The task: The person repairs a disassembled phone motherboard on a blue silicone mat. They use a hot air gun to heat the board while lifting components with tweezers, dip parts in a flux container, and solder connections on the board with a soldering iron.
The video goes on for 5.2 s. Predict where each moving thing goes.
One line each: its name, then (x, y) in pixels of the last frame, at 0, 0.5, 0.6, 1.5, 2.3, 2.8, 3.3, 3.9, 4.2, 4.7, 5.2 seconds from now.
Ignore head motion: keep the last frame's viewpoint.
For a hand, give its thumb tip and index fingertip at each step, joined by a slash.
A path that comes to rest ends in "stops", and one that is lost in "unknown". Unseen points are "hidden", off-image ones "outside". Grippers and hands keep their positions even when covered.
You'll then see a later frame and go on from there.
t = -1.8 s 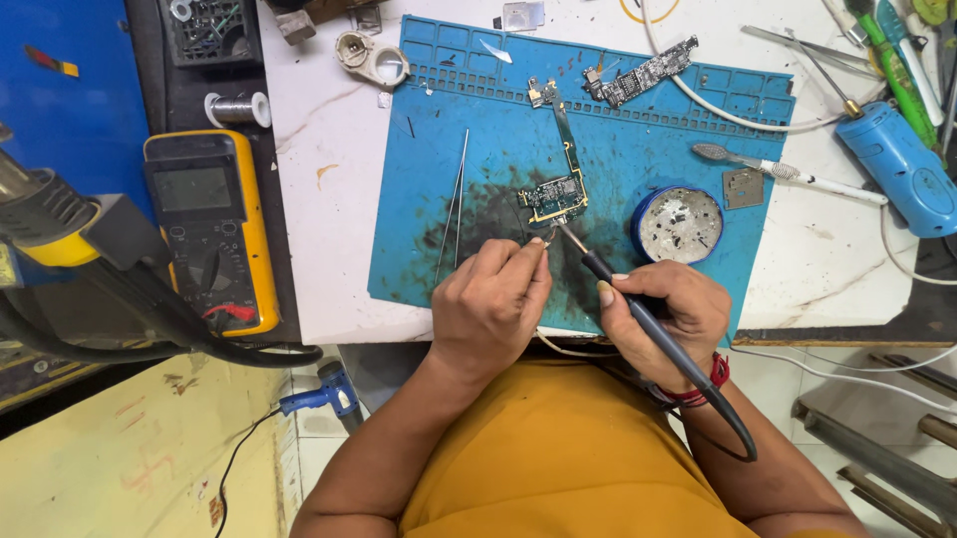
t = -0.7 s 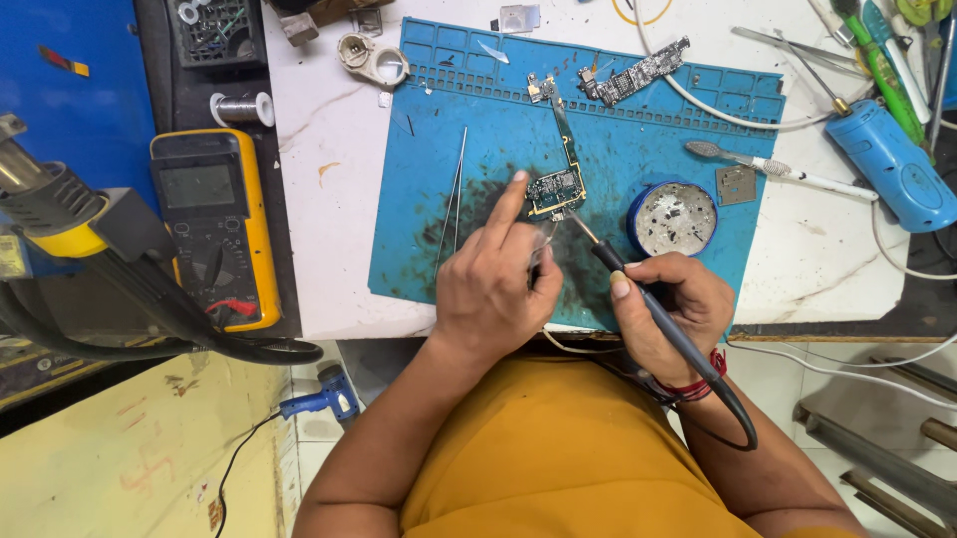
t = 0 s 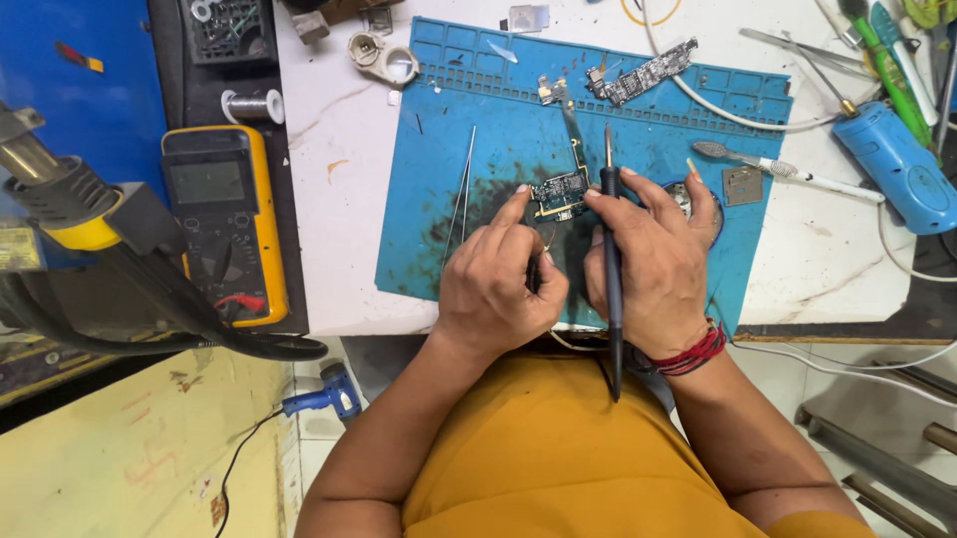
black soldering iron: (612, 254) (613, 255) (613, 255) (649, 297) (635, 306) (629, 303) (626, 310) (623, 310) stops
dirty white cable with frayed end: (534, 272) (533, 272) (533, 272) (557, 327) (558, 330) (556, 330) (565, 283) stops
left hand: (541, 257)/(530, 249) (541, 257)/(530, 249) (542, 253)/(532, 244) (538, 254)/(546, 225) (535, 251)/(546, 231) (536, 254)/(548, 231) (537, 243)/(542, 207) (539, 231)/(533, 158) stops
right hand: (601, 237)/(590, 196) (597, 240)/(593, 199) (595, 239)/(594, 200) (616, 278)/(629, 256) (606, 278)/(610, 266) (599, 275)/(603, 264) (593, 278)/(596, 268) (593, 277)/(594, 267) (594, 279)/(594, 269) (591, 282)/(591, 272) (589, 285)/(590, 277)

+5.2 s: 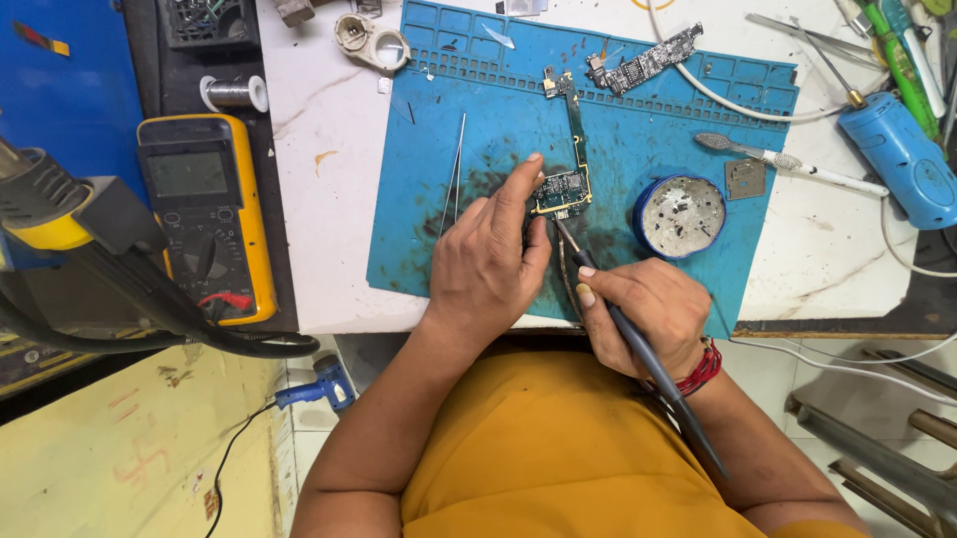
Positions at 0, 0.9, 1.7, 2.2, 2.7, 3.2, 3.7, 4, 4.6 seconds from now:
black soldering iron: (618, 314) (676, 308) (706, 309) (694, 288) (627, 342) (893, 213) (920, 192) (626, 192) (688, 245)
blue rotary tool with metal rod: (903, 158) (903, 158) (903, 158) (903, 158) (903, 158) (903, 158) (933, 131) (599, 165) (593, 177)
dirty white cable with frayed end: (567, 281) (581, 330) (586, 328) (584, 338) (564, 290) (492, 298) (504, 301) (508, 305) (513, 322)
left hand: (536, 224)/(531, 151) (559, 294)/(564, 283) (565, 362)/(554, 351) (529, 336)/(534, 321) (537, 318)/(495, 281) (473, 286)/(483, 274) (485, 275)/(498, 254) (489, 278)/(501, 256) (491, 260)/(503, 237)
right hand: (587, 282)/(589, 273) (651, 288)/(656, 267) (683, 290)/(683, 259) (639, 277)/(683, 227) (580, 312)/(597, 309) (861, 189)/(918, 154) (870, 177)/(926, 147) (593, 200)/(624, 161) (628, 228)/(671, 199)

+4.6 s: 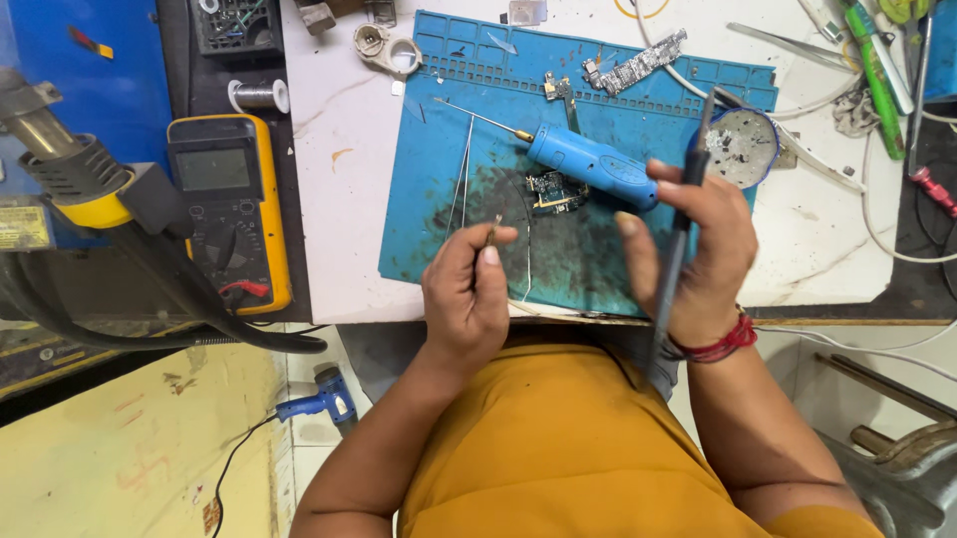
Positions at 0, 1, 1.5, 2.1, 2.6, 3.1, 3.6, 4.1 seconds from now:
black soldering iron: (682, 224) (630, 190) (629, 191) (637, 254) (636, 284) (677, 295) (638, 299) (628, 290)
dirty white cable with frayed end: (519, 305) (544, 298) (545, 299) (552, 259) (553, 269) (541, 309) stops
left hand: (498, 247)/(509, 225) (540, 215)/(525, 173) (543, 213)/(524, 169) (560, 263)/(554, 239) (549, 274)/(551, 261) (538, 231)/(537, 218) (546, 229)/(546, 215) (547, 229)/(546, 217)
right hand: (626, 213)/(665, 180) (592, 200)/(621, 160) (585, 199)/(621, 158) (586, 250)/(614, 219) (588, 270)/(621, 256) (654, 295)/(693, 249) (607, 267)/(623, 257) (596, 262)/(610, 252)

